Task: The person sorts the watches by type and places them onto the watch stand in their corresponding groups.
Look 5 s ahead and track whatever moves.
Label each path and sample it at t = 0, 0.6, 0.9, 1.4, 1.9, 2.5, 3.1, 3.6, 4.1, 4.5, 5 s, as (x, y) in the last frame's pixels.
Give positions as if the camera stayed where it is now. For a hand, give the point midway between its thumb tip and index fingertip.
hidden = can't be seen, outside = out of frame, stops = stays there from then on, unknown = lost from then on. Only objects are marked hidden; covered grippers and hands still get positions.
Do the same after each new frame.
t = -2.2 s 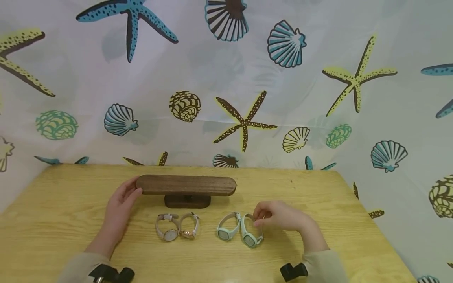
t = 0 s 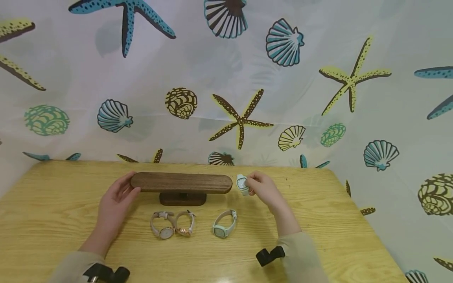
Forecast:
mint green square-faced watch: (243, 185) (230, 183) (229, 184) (227, 184) (226, 183) (219, 183) (205, 183) (201, 183) stops
right hand: (232, 178) (221, 175) (220, 176) (216, 175) (214, 179) (207, 177) (195, 177) unknown

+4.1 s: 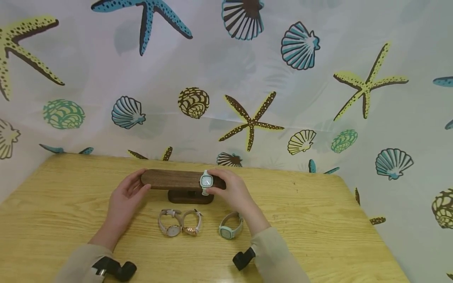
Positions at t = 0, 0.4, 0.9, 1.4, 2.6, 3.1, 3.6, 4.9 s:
mint green square-faced watch: (230, 227) (230, 227) (230, 227) (225, 229) (246, 198) (249, 182) (241, 181) (237, 182)
right hand: (198, 176) (203, 188) (211, 215) (213, 223) (232, 189) (236, 176) (231, 174) (225, 178)

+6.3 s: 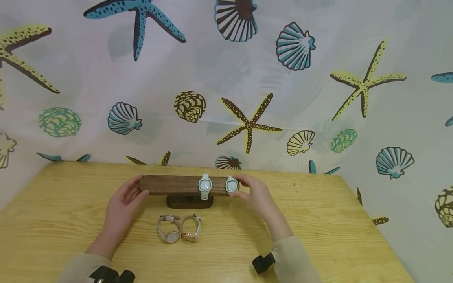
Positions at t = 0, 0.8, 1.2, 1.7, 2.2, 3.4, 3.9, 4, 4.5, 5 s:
mint green square-faced watch: (232, 186) (223, 185) stops
round watch with pale pink strap: (169, 230) (169, 230) (169, 230) (169, 230) (169, 230) (169, 230) (173, 231) (171, 228) (162, 214) (130, 188)
left hand: (142, 177) (142, 178) (142, 178) (143, 178) (144, 178) (170, 217) (171, 225) (170, 222) (158, 204) (128, 179)
right hand: (219, 181) (212, 180) (210, 181) (210, 182) (215, 182) stops

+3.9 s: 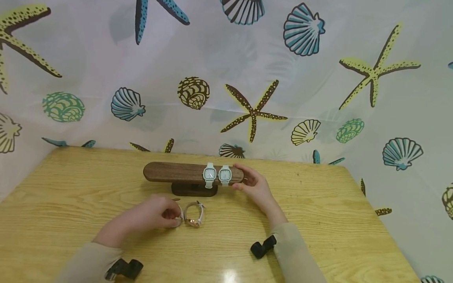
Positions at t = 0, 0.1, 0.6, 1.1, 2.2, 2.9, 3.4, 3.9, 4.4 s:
round watch with pale pink strap: (176, 218) (174, 215) (165, 202) (134, 176) (147, 170) (149, 170) (151, 170) (155, 169) (168, 169)
left hand: (174, 212) (173, 209) (162, 192) (132, 167) (142, 166) (145, 165) (149, 165) (153, 166) (163, 166)

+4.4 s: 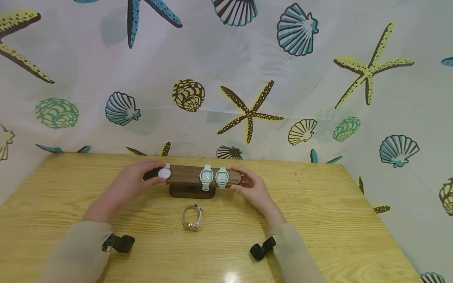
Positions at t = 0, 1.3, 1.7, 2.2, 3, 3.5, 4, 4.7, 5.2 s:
round watch with pale pink strap: (164, 173) (182, 177) stops
rose gold round watch with white strap: (192, 219) (192, 219) (192, 219) (192, 219) (196, 219) (192, 214) (172, 196) (152, 184) (138, 170)
left hand: (160, 169) (176, 172) (176, 172) (185, 193) (184, 220) (183, 213) (167, 197) (151, 179) (137, 164)

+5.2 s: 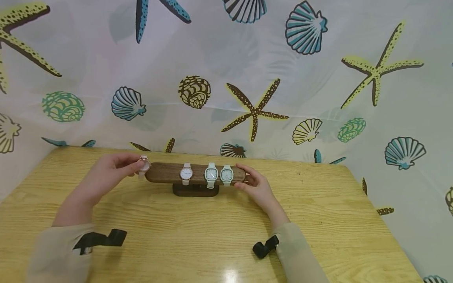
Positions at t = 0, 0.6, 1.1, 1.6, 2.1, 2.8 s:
rose gold round watch with white strap: (143, 166) (147, 167) (149, 168) (148, 170) (148, 170) (163, 171)
left hand: (142, 159) (144, 159) (147, 160) (146, 164) (146, 166) (159, 168)

